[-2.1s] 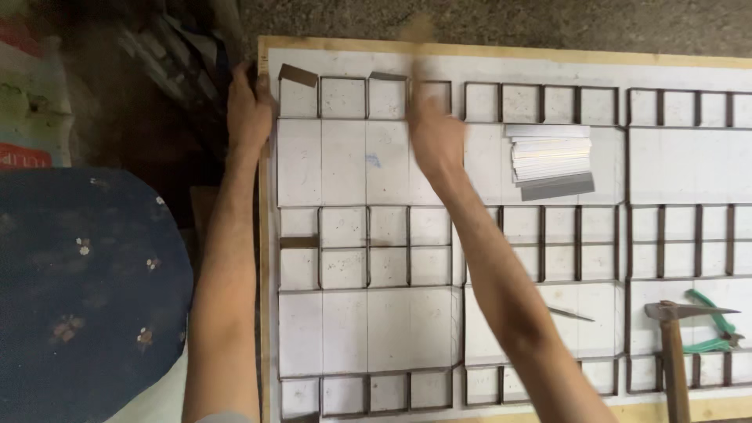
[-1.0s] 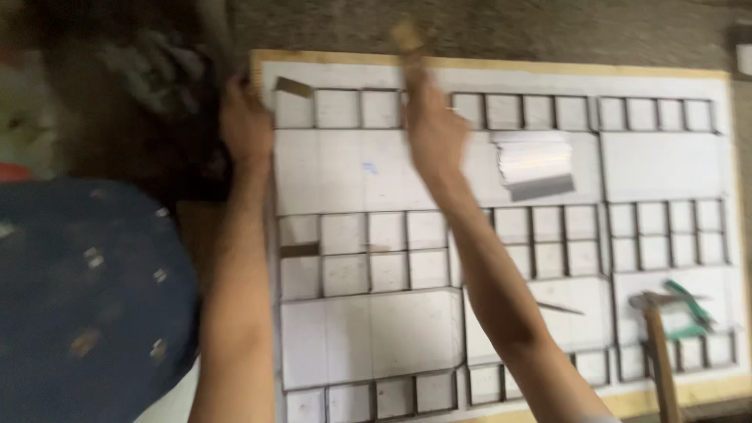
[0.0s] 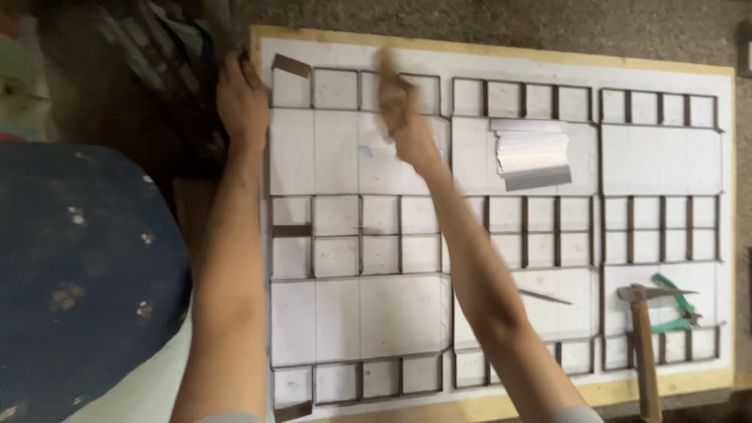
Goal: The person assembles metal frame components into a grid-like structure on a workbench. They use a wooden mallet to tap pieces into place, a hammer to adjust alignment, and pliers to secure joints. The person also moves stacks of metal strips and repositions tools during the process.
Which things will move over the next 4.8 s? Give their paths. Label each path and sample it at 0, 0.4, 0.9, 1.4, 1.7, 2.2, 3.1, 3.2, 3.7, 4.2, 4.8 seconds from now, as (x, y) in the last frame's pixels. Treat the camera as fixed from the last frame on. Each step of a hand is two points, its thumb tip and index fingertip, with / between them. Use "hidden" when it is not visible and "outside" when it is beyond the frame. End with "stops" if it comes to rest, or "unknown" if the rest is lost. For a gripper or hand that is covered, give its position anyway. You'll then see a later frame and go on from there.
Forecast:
wooden mallet block: (391, 88) (393, 87) (404, 94) (443, 57) (453, 72) (399, 78) (490, 307) (493, 310) (433, 392) (380, 420) (325, 408)
short metal strip: (294, 411) (294, 411) (294, 411) (294, 411) (294, 411) (294, 411) (294, 411) (294, 411) outside outside outside
left hand: (245, 77)/(237, 66) (244, 73)/(236, 60) (243, 73)/(237, 61) (241, 73)/(232, 60) (241, 75)/(234, 64) (241, 75)/(226, 60) (241, 181)/(237, 166) (233, 252)/(234, 240) outside/(281, 408) outside outside
right hand: (417, 94)/(395, 83) (413, 102)/(408, 77) (408, 127)/(417, 88) (453, 100)/(464, 72) (469, 101)/(477, 76) (401, 99)/(407, 78) (508, 327)/(502, 306) (512, 329)/(508, 309) (453, 412)/(447, 383) outside/(391, 409) outside/(354, 404)

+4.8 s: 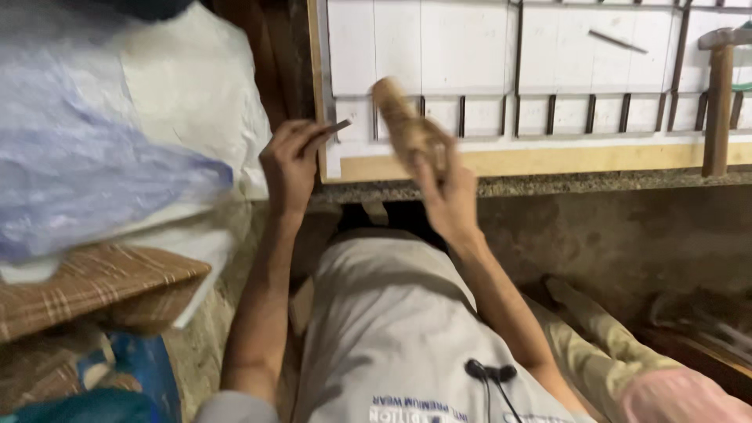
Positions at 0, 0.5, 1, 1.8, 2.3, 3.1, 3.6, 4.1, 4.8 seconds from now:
wooden mallet block: (402, 123) (437, 164) (427, 153) (369, 139) (374, 127) (355, 133) (357, 121) (349, 133) (364, 159)
short metal strip: (334, 128) (355, 142) (353, 141) stops
left hand: (324, 131)/(323, 121) (339, 139)/(350, 136) (338, 139)/(346, 138) (334, 135)/(340, 128) (308, 153)/(297, 135) (311, 158)/(300, 145) (308, 160)/(298, 143) (307, 159)/(297, 145) (309, 157)/(286, 133)
right hand: (423, 156)/(431, 127) (437, 187)/(442, 178) (414, 187)/(444, 156) (383, 180)/(384, 142) (375, 177)/(383, 135) (357, 172)/(358, 129) (359, 170)/(364, 123) (376, 178)/(371, 138) (364, 193)/(350, 153)

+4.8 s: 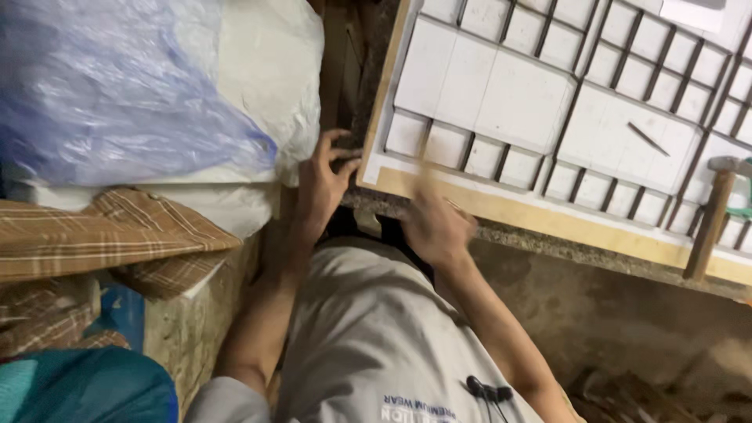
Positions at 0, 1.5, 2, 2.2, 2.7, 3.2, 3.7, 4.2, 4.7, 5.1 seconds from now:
wooden mallet block: (425, 170) (461, 185) (499, 195) (505, 166) (519, 148) (524, 147) (524, 147) (492, 150) (511, 174) (500, 214)
wooden-handled hammer: (713, 211) (713, 211) (713, 211) (713, 211) (713, 211) (695, 167) (676, 180) (392, 191) (344, 213) (341, 189)
white board with metal grid: (564, 112) (564, 112) (587, 132) (575, 129) (541, 135) (543, 122) (505, 154) stops
left hand: (356, 155)/(342, 127) (369, 162)/(362, 134) (372, 165)/(363, 139) (381, 171)/(373, 146) (404, 157)/(397, 137) (414, 161)/(405, 156) (436, 162)/(427, 153) (354, 179)/(347, 162) (371, 173)/(374, 168) (387, 162)/(387, 156)
right hand: (408, 202)/(409, 162) (448, 230)/(470, 201) (494, 225)/(510, 202) (503, 192)/(520, 168) (518, 174)/(529, 153) (673, 194)/(689, 200) (626, 218)/(624, 216) (457, 202)/(486, 182) (525, 200)/(519, 185) (523, 238)/(500, 231)

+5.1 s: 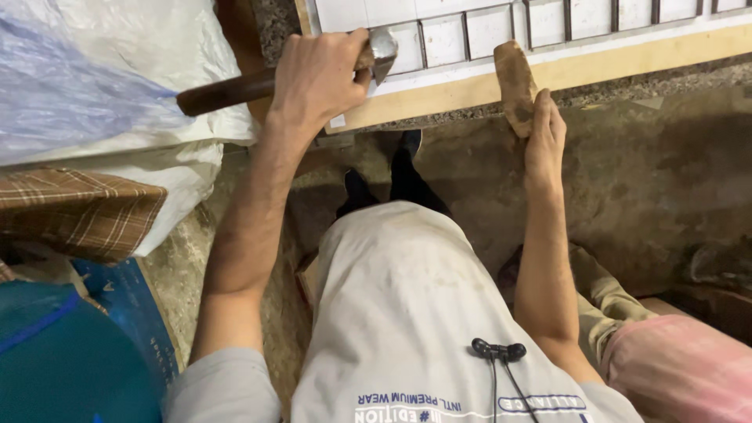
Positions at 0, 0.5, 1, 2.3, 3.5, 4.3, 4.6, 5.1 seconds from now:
wooden mallet block: (517, 88) (541, 71) (554, 85) (518, 18) (512, 14) outside outside outside
wooden-handled hammer: (300, 78) (296, 72) (281, 61) outside outside stops
left hand: (360, 62)/(359, 56) (366, 67)/(368, 51) (331, 52)/(330, 28) outside outside outside outside outside
right hand: (545, 95)/(520, 103) (532, 86)/(553, 74) (553, 96)/(564, 85) (568, 50)/(585, 30) (505, 27)/(525, 12) outside outside outside

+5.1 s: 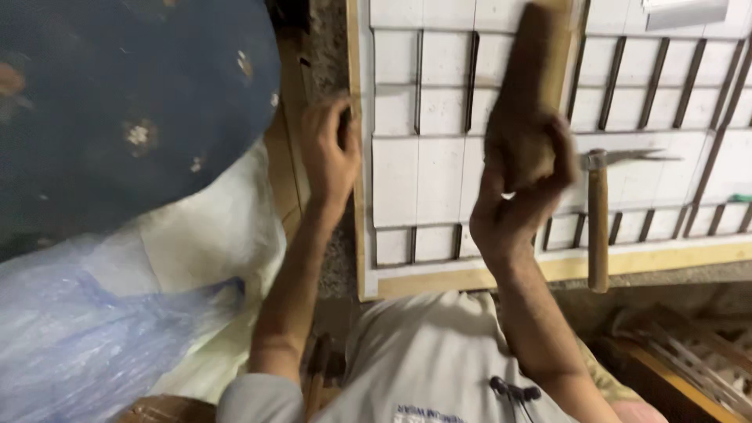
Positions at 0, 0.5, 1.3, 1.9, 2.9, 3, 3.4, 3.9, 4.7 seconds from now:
wooden mallet block: (531, 94) (388, 99) (450, 90) (468, 137) (477, 168) (476, 167) (477, 165) (484, 144) (486, 128)
left hand: (353, 115)/(349, 101) (346, 115)/(342, 96) (340, 112)/(338, 96) (344, 114)/(344, 87) outside outside outside outside outside
right hand: (472, 136)/(515, 100) (414, 135)/(412, 84) (425, 136)/(449, 97) (474, 171)/(489, 141) (472, 189)/(494, 155) (471, 193)/(494, 158) (474, 189)/(494, 152) (491, 164)/(496, 135) (493, 149)/(500, 120)

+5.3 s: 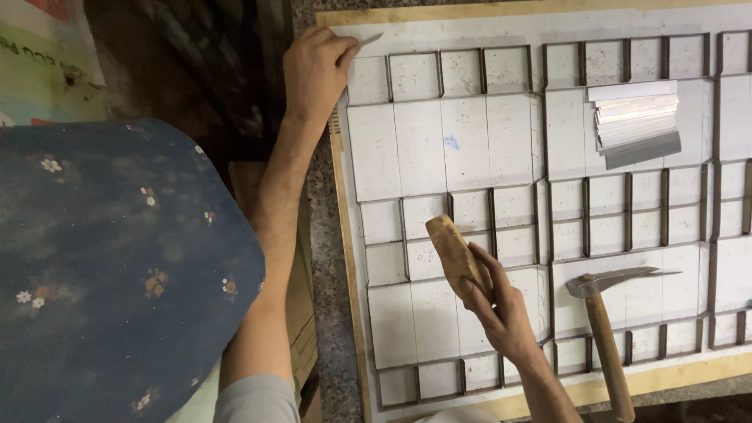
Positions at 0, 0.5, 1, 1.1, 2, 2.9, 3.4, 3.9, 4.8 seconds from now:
wooden mallet block: (458, 261) (464, 223) (457, 180) (457, 160) (467, 16) (365, 21) (360, 18) outside (424, 13)
short metal strip: (367, 41) (364, 52) (357, 49) (357, 55) (350, 43) stops
left hand: (356, 50)/(352, 41) (356, 56)/(353, 50) (352, 57)/(352, 50) (350, 57)/(353, 53) (317, 66)/(301, 42) (321, 77)/(299, 43) (324, 80)/(302, 47) (323, 78)/(302, 42) (319, 74)/(300, 36)
right hand: (467, 283)/(473, 247) (471, 248)/(478, 210) (462, 206)/(474, 166) (465, 186)/(480, 149) (434, 41)/(462, 5) (381, 57)/(389, 11) (371, 61)/(385, 9) (386, 52)/outside (378, 68)/(384, 36)

